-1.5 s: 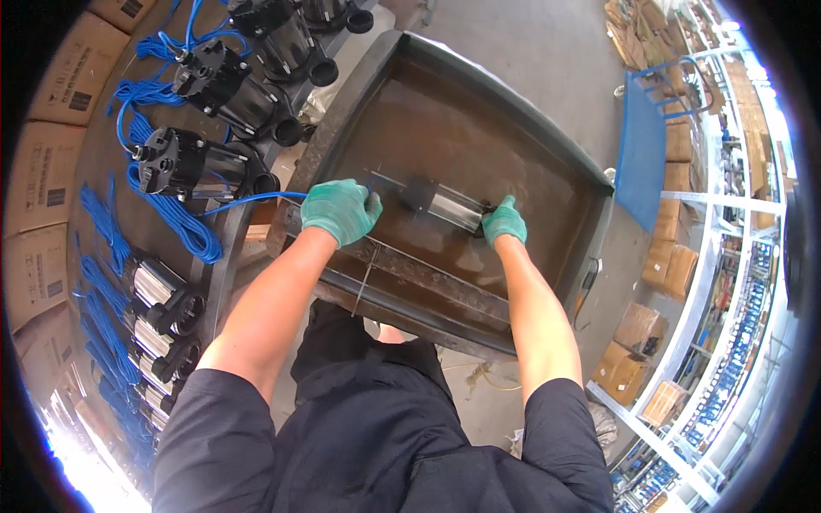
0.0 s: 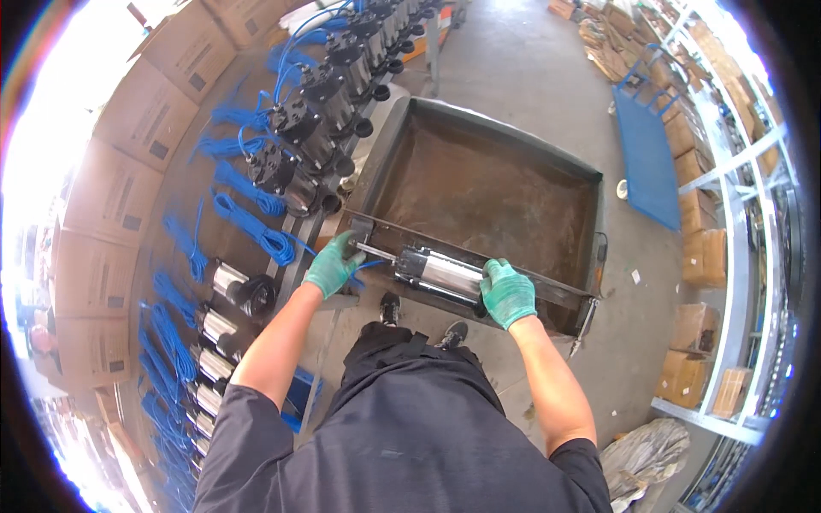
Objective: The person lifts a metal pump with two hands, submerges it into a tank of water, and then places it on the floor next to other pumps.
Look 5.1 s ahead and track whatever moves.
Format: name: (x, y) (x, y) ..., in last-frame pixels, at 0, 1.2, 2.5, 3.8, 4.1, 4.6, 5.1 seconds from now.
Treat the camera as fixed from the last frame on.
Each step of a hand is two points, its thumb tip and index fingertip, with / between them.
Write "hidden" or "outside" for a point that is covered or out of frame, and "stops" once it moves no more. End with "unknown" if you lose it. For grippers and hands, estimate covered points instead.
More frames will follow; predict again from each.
metal socket wrench: (375, 251) (380, 254) (374, 256) (365, 228) stops
left hand: (362, 256)/(352, 238) (373, 252)/(378, 244) (368, 241)/(370, 244) (407, 281)/(400, 256) (405, 286)/(395, 249) (403, 286)/(402, 252) (405, 286)/(403, 252)
right hand: (484, 281)/(490, 270) (491, 284)/(496, 274) (484, 284)/(489, 274) (504, 320)/(510, 314) (498, 311)/(510, 307) (503, 297)/(499, 305) (496, 307)/(501, 317)

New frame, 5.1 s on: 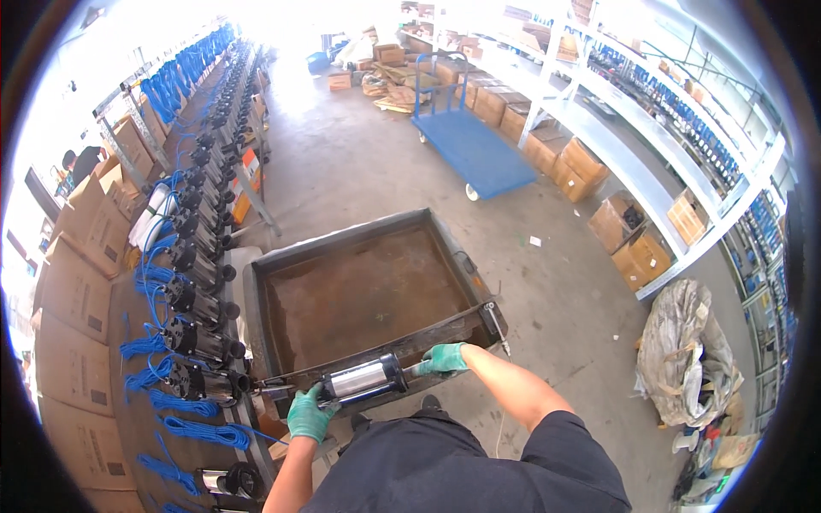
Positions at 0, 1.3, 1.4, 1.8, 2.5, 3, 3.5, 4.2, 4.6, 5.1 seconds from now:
steel and black pump with blue cable: (362, 381) (360, 381) (360, 381) (360, 381) (361, 381) (431, 355) (430, 356) (371, 375) (363, 377) (423, 358)
metal tube air fitting: (416, 368) (417, 366) (431, 356) (494, 314) (493, 323) (493, 323) (493, 323) (493, 323) (493, 323) hidden
left hand: (339, 407)/(320, 384) (305, 423)/(292, 423) (310, 424)/(300, 424) (305, 425)/(296, 423) (285, 419)/(279, 421) (358, 382)/(352, 363) (369, 379)/(364, 369) (279, 392)/(288, 401) (284, 398)/(292, 406) (339, 380)/(330, 380)
right hand: (419, 371)/(432, 374) (429, 349)/(428, 356) (443, 339)/(440, 345) (505, 321)/(503, 321) (395, 358)/(402, 346) (463, 351)/(459, 336) (457, 354)/(459, 341) (430, 346)/(426, 332) (426, 347)/(422, 336) (461, 344)/(459, 336)

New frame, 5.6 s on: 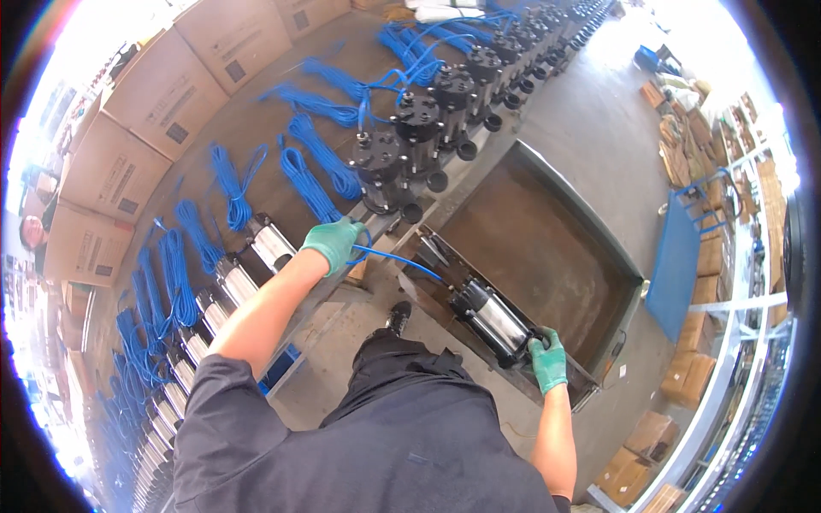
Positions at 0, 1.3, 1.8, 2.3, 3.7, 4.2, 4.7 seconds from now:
steel and black pump with blue cable: (494, 322) (329, 220) (319, 213) stops
steel and black pump with blue cable: (382, 173) (382, 173) (382, 173) (421, 222) (480, 316) (471, 310) (471, 310)
metal tube air fitting: hidden hidden hidden hidden hidden (583, 399) (570, 381)
left hand: (355, 247)/(355, 233) (269, 173)/(270, 152) (360, 144)/(358, 136) (428, 201)/(433, 212) (409, 234)/(409, 243) (372, 209)/(378, 222) (420, 277)/(414, 267)
right hand: (532, 343)/(537, 329) (347, 226)/(364, 225) (397, 274)/(399, 270) (483, 331)/(480, 325) (525, 337)/(536, 331) (564, 403)/(571, 409) (564, 393)/(564, 389)

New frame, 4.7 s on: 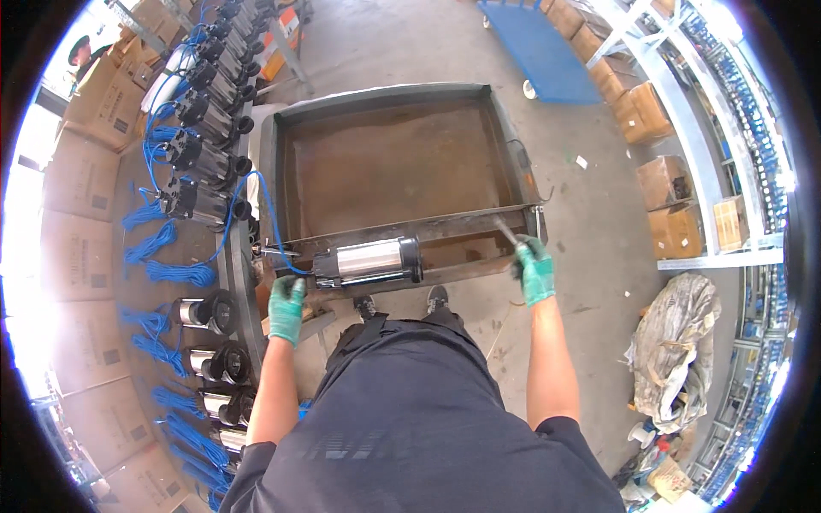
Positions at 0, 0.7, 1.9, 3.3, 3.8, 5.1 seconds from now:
metal tube air fitting: (507, 232) (438, 261) stops
left hand: (302, 280)/(295, 276) (345, 278)/(315, 263) (346, 277)/(319, 262) stops
right hand: (518, 244)/(516, 241) (450, 260)/(446, 254) (450, 249)/(445, 260) (458, 254)/(451, 247) (450, 261)/(443, 248) (442, 258)/(438, 255)

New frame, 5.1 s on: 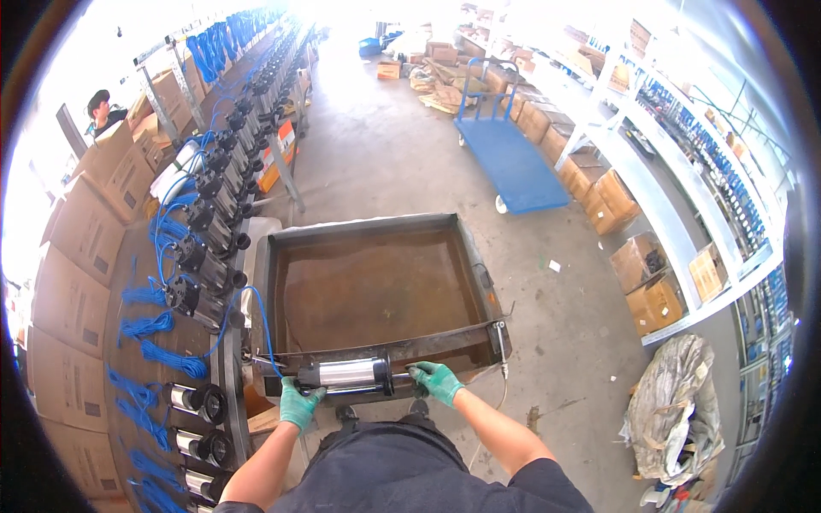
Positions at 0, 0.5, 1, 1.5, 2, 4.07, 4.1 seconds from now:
air hose with metal nozzle: (502, 344) (502, 344) (502, 344) (498, 333) (449, 373) (501, 345) (497, 346)
left hand: (326, 390)/(302, 374) (326, 390)/(303, 374) (325, 390)/(303, 375) (319, 391)/(298, 375) (323, 390)/(300, 374) (312, 382)/(294, 375) (301, 376)/(285, 371)
right hand: (411, 372)/(408, 371) (414, 377)/(415, 356) (419, 379)/(422, 360) (490, 339)/(507, 334) (443, 357)/(438, 359) (493, 319)/(506, 311) (486, 319)/(498, 310)

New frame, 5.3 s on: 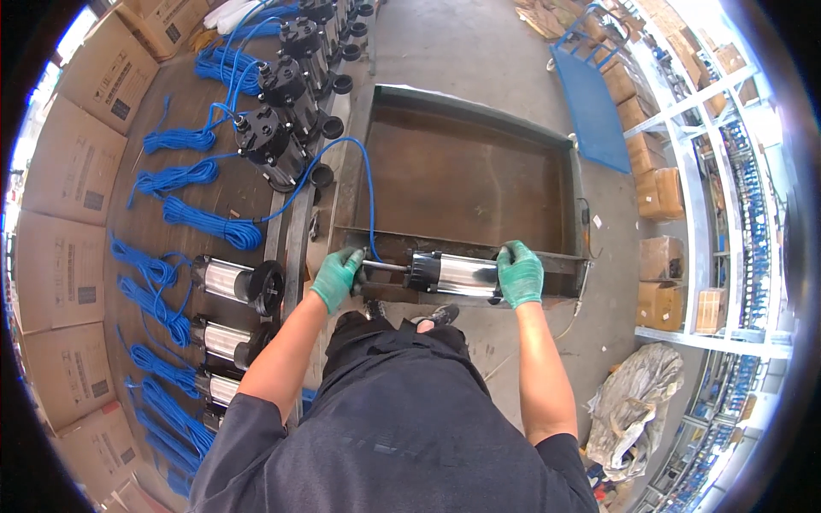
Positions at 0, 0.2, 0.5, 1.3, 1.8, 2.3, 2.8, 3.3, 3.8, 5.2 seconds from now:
metal socket wrench: (384, 267) (385, 265) (382, 264) (381, 264) (381, 262) (374, 262) (377, 262) (379, 262) (378, 264) (441, 271)
left hand: (361, 251)/(367, 256) (363, 252)/(373, 259) (367, 268)/(374, 244) (362, 260)/(367, 257) (366, 266)/(366, 256) (366, 264)/(350, 259) (364, 263)/(364, 254) (362, 273)/(359, 263) (363, 263)/(361, 269) (432, 248)/(429, 242)
right hand: (505, 248)/(507, 246) (506, 248)/(508, 246) (504, 247)/(506, 246) (497, 248)/(499, 247) (497, 248)/(499, 247) (497, 247)/(499, 247) (496, 248)/(499, 247) (497, 248)/(499, 248) (493, 249)/(496, 248) (429, 313)/(426, 294)

